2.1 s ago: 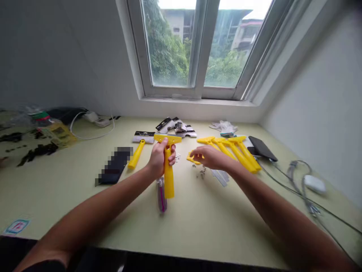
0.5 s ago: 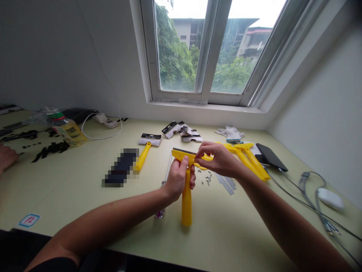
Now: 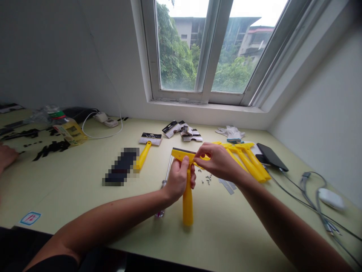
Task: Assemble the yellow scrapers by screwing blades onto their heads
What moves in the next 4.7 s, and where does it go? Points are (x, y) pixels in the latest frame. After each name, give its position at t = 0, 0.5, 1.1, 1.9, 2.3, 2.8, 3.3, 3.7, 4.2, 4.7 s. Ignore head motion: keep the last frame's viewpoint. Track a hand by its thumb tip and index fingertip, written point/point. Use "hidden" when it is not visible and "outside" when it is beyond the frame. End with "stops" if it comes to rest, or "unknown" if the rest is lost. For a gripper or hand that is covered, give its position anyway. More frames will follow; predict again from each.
yellow scraper with blade: (187, 180) (187, 180) (189, 181) (189, 180) (189, 180) (191, 173) (188, 170) (186, 168) (186, 168) (177, 164)
left hand: (191, 156)/(191, 164) (191, 158)/(190, 163) (191, 158)/(191, 162) (191, 156)/(192, 163) (193, 156)/(195, 163) (200, 161)/(203, 154) (200, 162)/(206, 156) (197, 160)/(205, 155) (199, 157)/(201, 158) (188, 142)/(183, 142)
right hand: (197, 158)/(198, 162) (195, 159)/(197, 161) (194, 159)/(197, 149) (197, 159)/(195, 158) (196, 161)/(198, 159) (204, 153)/(206, 151) (201, 154)/(203, 151) (203, 152)/(203, 151) (207, 143)/(202, 149) (208, 180)/(201, 178)

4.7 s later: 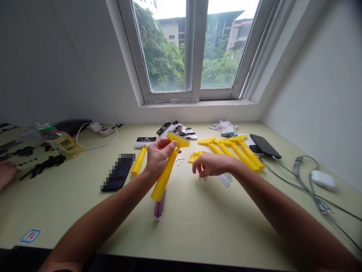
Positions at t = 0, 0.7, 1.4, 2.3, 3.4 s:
yellow scraper with blade: (168, 165) (169, 165) (178, 174) (177, 175) (176, 177)
left hand: (177, 141)/(173, 142) (178, 144)/(177, 144) (189, 153)/(187, 151) (187, 152)/(186, 150) (187, 156)/(187, 154)
right hand: (202, 176)/(196, 175) (206, 160)/(202, 163) (191, 149)/(188, 150) (188, 148)/(187, 149) (186, 151)/(188, 151)

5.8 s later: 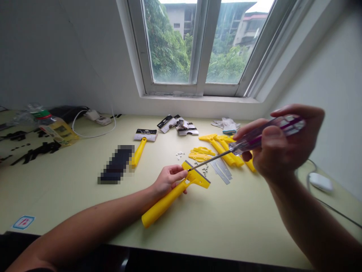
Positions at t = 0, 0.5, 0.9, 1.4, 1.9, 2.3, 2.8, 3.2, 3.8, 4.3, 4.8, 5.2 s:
yellow scraper with blade: (175, 193) (174, 187) (175, 183) (175, 185) (175, 185) (176, 185) (176, 185) (175, 183) (175, 182) (174, 181) (164, 167) (146, 149)
screwdriver with clear purple handle: (243, 146) (235, 149) (231, 141) (235, 147) (232, 146) (231, 144) (236, 153) (228, 144) (230, 144) (228, 143) (255, 149) (180, 175)
left hand: (189, 173)/(188, 174) (188, 165)/(184, 167) (186, 161)/(182, 164) (186, 163)/(183, 165) (186, 162)/(182, 164) (185, 162)/(180, 163) (185, 162)/(181, 163) (183, 161)/(178, 163) (183, 160)/(178, 162) (183, 160)/(177, 162) (166, 144)/(161, 146) (142, 130)/(139, 132)
right hand: (265, 125)/(270, 113) (238, 142)/(249, 125) (242, 136)/(241, 124) (243, 144)/(243, 124) (238, 148)/(237, 129) (237, 141)/(239, 124) (239, 148)/(236, 129) (239, 150)/(234, 127) (235, 141)/(239, 129) (234, 147)/(237, 134) (261, 140)/(280, 133) (178, 178)/(181, 177)

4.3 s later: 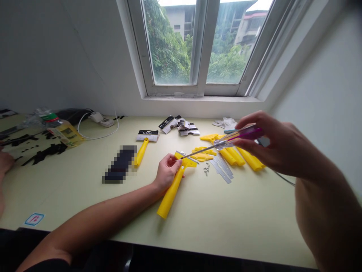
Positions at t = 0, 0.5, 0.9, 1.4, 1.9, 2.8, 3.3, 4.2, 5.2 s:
yellow scraper with blade: (176, 181) (165, 167) (148, 149) (159, 164) (164, 170) (179, 173) stops
screwdriver with clear purple handle: (225, 141) (248, 146) (181, 172) (169, 193) stops
left hand: (184, 160)/(179, 162) (168, 145)/(163, 146) (144, 131)/(141, 133) (154, 139)/(161, 144) (163, 143)/(168, 146) (194, 153)/(193, 152) (194, 151)/(193, 150) (198, 155)/(194, 151) (196, 152)/(194, 152)
right hand: (233, 146)/(235, 133) (257, 138)/(275, 132) (179, 177)/(183, 176) (182, 162)/(184, 165) (179, 156)/(183, 160) (202, 144)/(198, 144) (200, 146)/(196, 145) (195, 148)/(194, 150) (191, 148)/(193, 145)

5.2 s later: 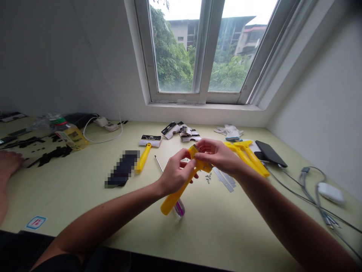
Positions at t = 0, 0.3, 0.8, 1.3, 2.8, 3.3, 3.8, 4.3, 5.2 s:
yellow scraper with blade: (183, 181) (183, 179) (178, 162) (187, 158) (197, 159) (197, 162) (197, 161) (192, 168) (182, 166)
left hand: (199, 159)/(197, 159) (197, 154)/(196, 158) (183, 142)/(184, 143) (187, 147)/(187, 144) (187, 148)/(186, 142) (189, 148)/(185, 143) (192, 155)/(194, 144) (194, 158)/(194, 149) (192, 149)/(194, 147)
right hand: (195, 155)/(196, 152) (195, 154)/(193, 151) (204, 168)/(201, 169) (205, 169)/(203, 169) (201, 144)/(197, 146) (196, 146)/(196, 151) (198, 147)/(199, 150) (193, 153)/(195, 155) (200, 149)/(195, 148)

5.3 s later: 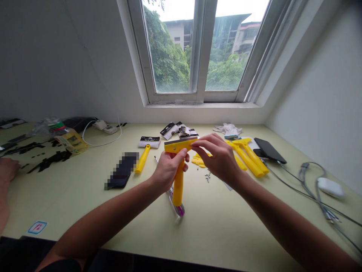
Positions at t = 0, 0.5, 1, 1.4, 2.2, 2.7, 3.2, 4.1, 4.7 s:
yellow scraper with blade: (179, 166) (181, 167) (177, 166) (169, 161) (155, 159) (172, 188) stops
screwdriver with clear purple handle: (171, 196) (171, 196) (171, 196) (171, 196) (214, 157) (230, 141) (219, 143) stops
left hand: (189, 149)/(191, 148) (192, 154)/(195, 155) (192, 153)/(191, 153) (180, 141)/(179, 140) (164, 140)/(161, 140) (188, 167)/(184, 166) (187, 166)/(184, 168) stops
right hand: (196, 148)/(192, 148) (195, 147)/(203, 142) (195, 148)/(197, 143) (198, 143)/(197, 144) (220, 165)/(226, 153) (246, 133)/(245, 127) (233, 136)/(234, 129) (228, 140)/(226, 128) (226, 139)/(221, 128)

